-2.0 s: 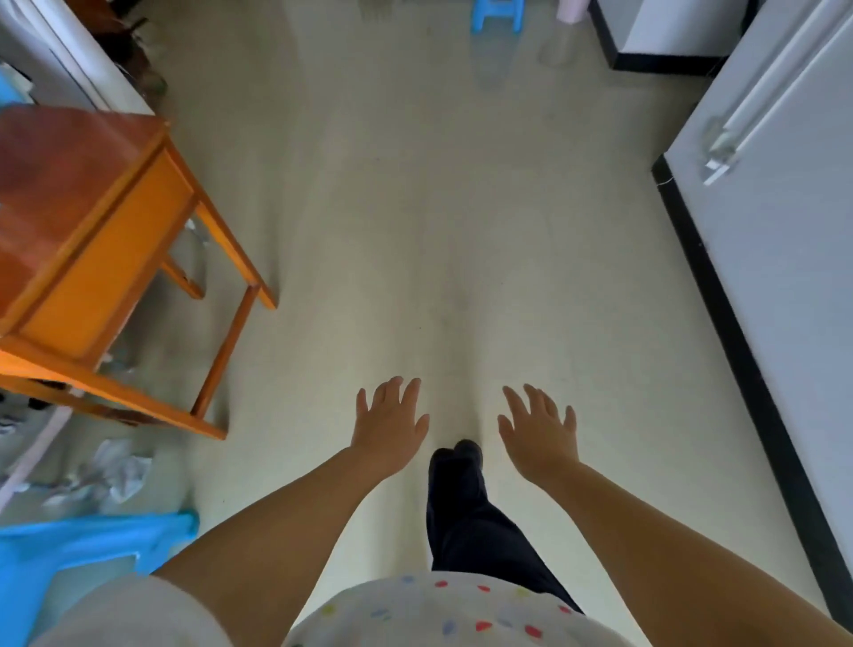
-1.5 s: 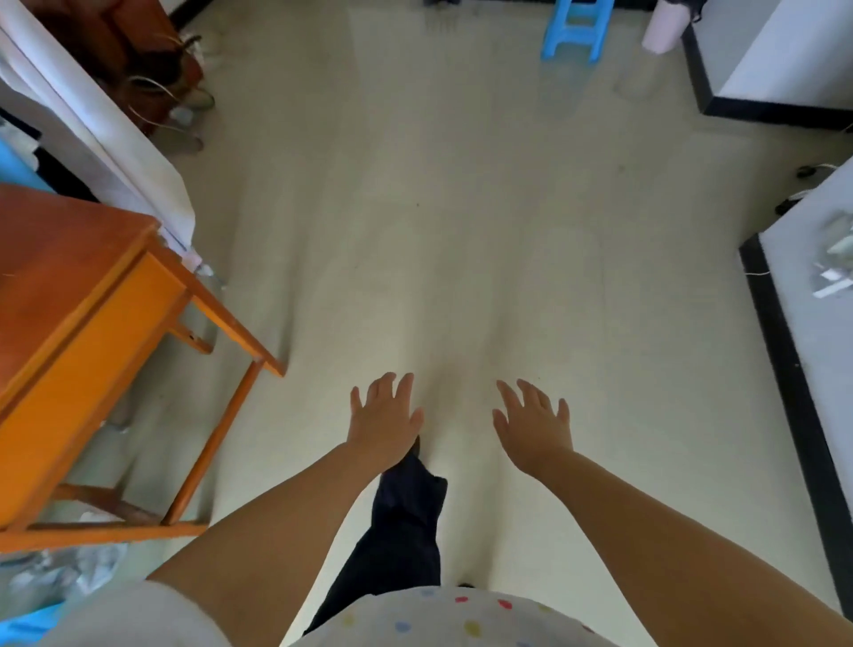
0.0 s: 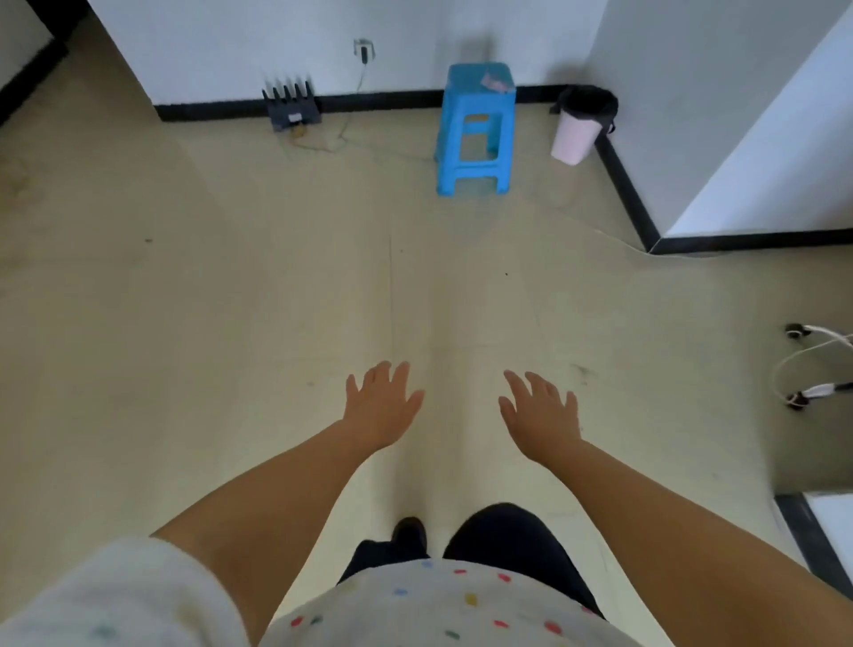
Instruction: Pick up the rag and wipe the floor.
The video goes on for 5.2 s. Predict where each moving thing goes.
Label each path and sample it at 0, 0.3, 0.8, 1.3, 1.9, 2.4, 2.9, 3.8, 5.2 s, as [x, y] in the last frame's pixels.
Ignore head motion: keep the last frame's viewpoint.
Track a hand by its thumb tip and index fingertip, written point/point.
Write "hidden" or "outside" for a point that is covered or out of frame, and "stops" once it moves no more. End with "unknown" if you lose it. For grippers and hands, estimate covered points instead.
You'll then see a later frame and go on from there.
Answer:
small pale lilac rag: [496, 84] [496, 84] [496, 84] [496, 84] [496, 84] [489, 85] [487, 69] [465, 74] [539, 449]
left hand: [419, 389]/[405, 360] [457, 273]/[447, 256] [475, 141]/[463, 133] [481, 51]/[474, 47] [487, 46]/[478, 46] [477, 100]/[473, 94] [465, 79]/[463, 84] [482, 91]/[464, 101] [614, 422]/[637, 460]
right hand: [506, 396]/[509, 370] [526, 277]/[529, 261] [529, 134]/[528, 129] [523, 51]/[526, 49] [514, 40]/[512, 44] [493, 89]/[490, 84] [482, 62]/[484, 67] [460, 69]/[449, 77] [524, 443]/[533, 449]

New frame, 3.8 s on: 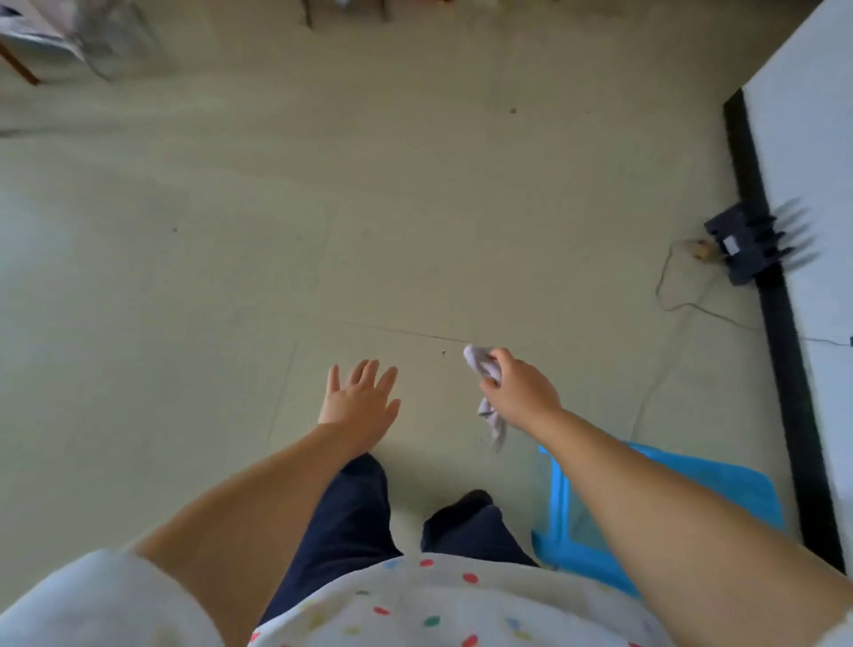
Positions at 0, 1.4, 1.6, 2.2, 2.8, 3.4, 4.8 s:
small pale lilac rag: [488, 388] outside outside outside outside outside outside
left hand: [397, 393]/[393, 359] outside outside outside outside outside outside
right hand: [487, 373]/[490, 356] outside outside outside outside outside outside

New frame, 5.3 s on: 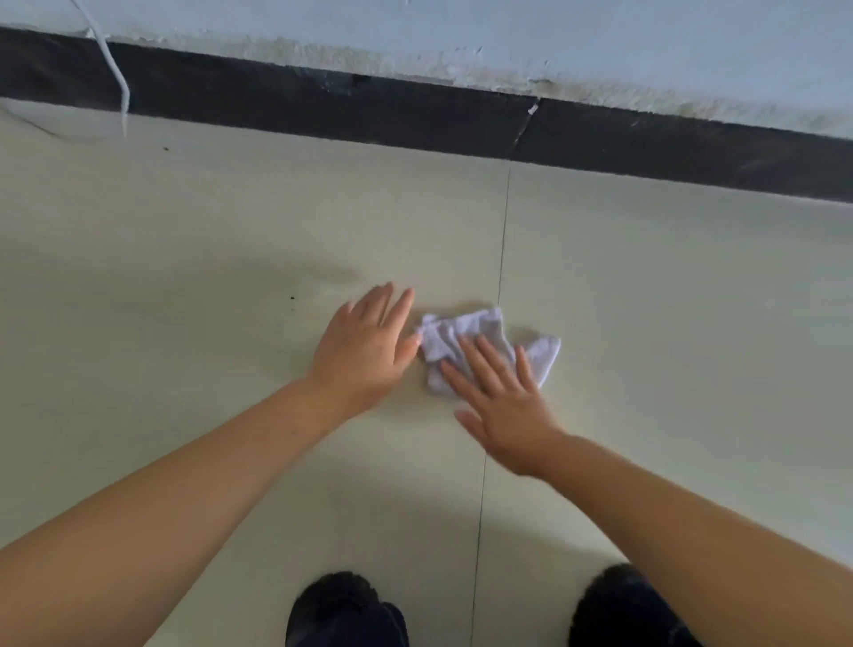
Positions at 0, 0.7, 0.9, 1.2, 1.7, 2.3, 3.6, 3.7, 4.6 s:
small pale lilac rag: [482, 354] [510, 284] [586, 242] [782, 280] [761, 297] [596, 425] [688, 285] [803, 266] outside
left hand: [418, 332]/[402, 292] [420, 416]/[415, 345] [426, 412]/[419, 337] [437, 392]/[420, 331] [409, 416]/[412, 340] [422, 328]/[462, 293] [608, 429]/[584, 388] [635, 423]/[615, 382] [618, 428]/[601, 388]
right hand: [458, 406]/[447, 360] [479, 311]/[473, 274] [554, 265]/[552, 228] [731, 266]/[746, 263] [712, 296]/[735, 273] [555, 441]/[582, 396] [670, 321]/[650, 283] [763, 285]/[763, 245] outside

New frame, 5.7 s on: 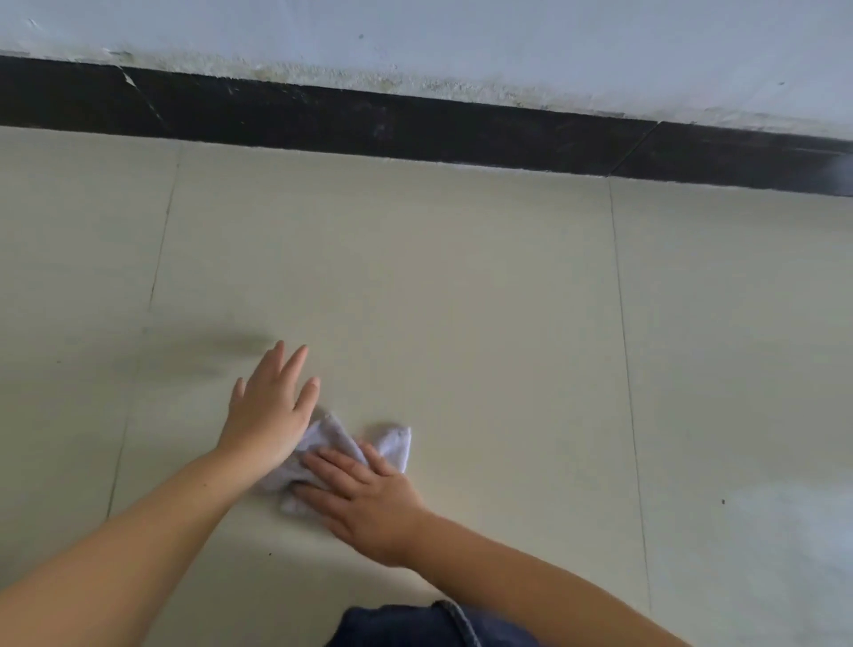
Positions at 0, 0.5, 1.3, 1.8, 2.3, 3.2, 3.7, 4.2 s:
small pale lilac rag: [337, 460] [569, 390] [562, 226] [691, 253] [371, 266] [643, 369] [422, 416] [557, 346]
left hand: [311, 377]/[301, 341] [363, 398]/[351, 351] [404, 355]/[408, 307] [386, 387]/[399, 340] [343, 378]/[337, 334] [339, 383]/[330, 346] [367, 374]/[356, 346] [378, 415]/[353, 363]
right hand: [331, 512]/[313, 480] [522, 396]/[545, 365] [534, 237]/[533, 209] [663, 243]/[674, 225] [367, 297]/[347, 277] [610, 362]/[624, 333] [414, 461]/[389, 430] [518, 356]/[528, 318]

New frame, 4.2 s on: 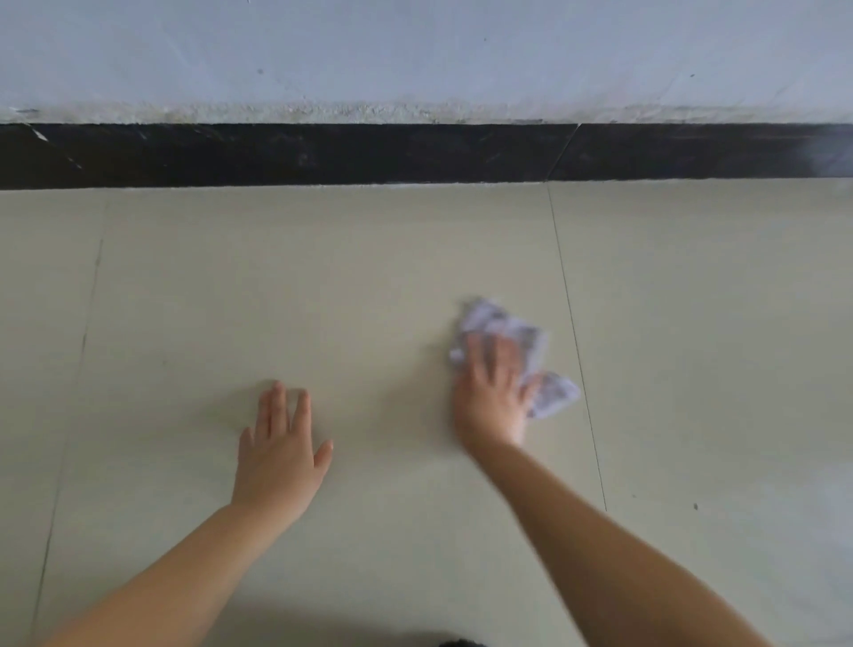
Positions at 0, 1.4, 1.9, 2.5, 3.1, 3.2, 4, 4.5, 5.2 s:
small pale lilac rag: [507, 358] [607, 298] [548, 433] [483, 222] [546, 304] [532, 374] [647, 384] [620, 440] [692, 427]
left hand: [327, 447]/[300, 396] [417, 365]/[417, 288] [416, 376]/[417, 291] [494, 361]/[467, 316] [483, 336]/[456, 316] [479, 331]/[454, 314] [493, 342]/[460, 328] [529, 390]/[493, 358] [581, 392]/[550, 348]
right hand: [468, 372]/[476, 332] [564, 304]/[577, 278] [514, 496]/[509, 429] [466, 251]/[447, 222] [527, 339]/[509, 302] [542, 419]/[507, 394] [653, 423]/[619, 399] [634, 487]/[596, 454] [701, 464]/[659, 434]

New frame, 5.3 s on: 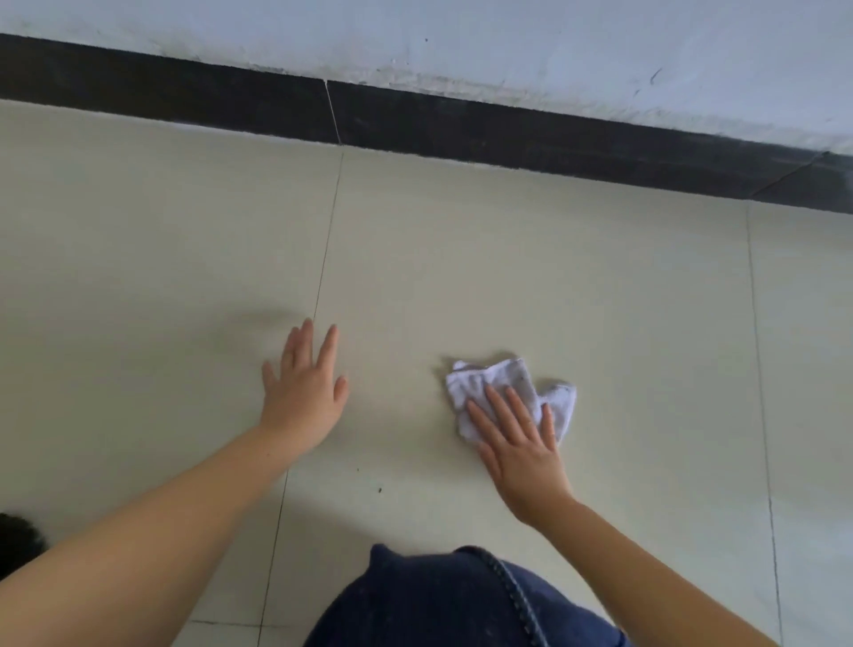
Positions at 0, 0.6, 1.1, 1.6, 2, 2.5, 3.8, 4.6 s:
small pale lilac rag: [507, 403] [476, 287] [473, 274] [702, 278] [448, 299] [598, 394] [638, 300] [626, 297]
left hand: [341, 372]/[329, 323] [357, 385]/[352, 339] [388, 385]/[357, 333] [395, 389]/[359, 328] [377, 377]/[367, 332] [367, 391]/[395, 341] [357, 400]/[381, 351] [441, 275]/[446, 229]
right hand: [483, 436]/[477, 398] [445, 318]/[442, 296] [427, 295]/[430, 265] [657, 264]/[679, 249] [419, 331]/[411, 298] [544, 380]/[564, 356] [594, 310]/[602, 279] [599, 318]/[605, 275]

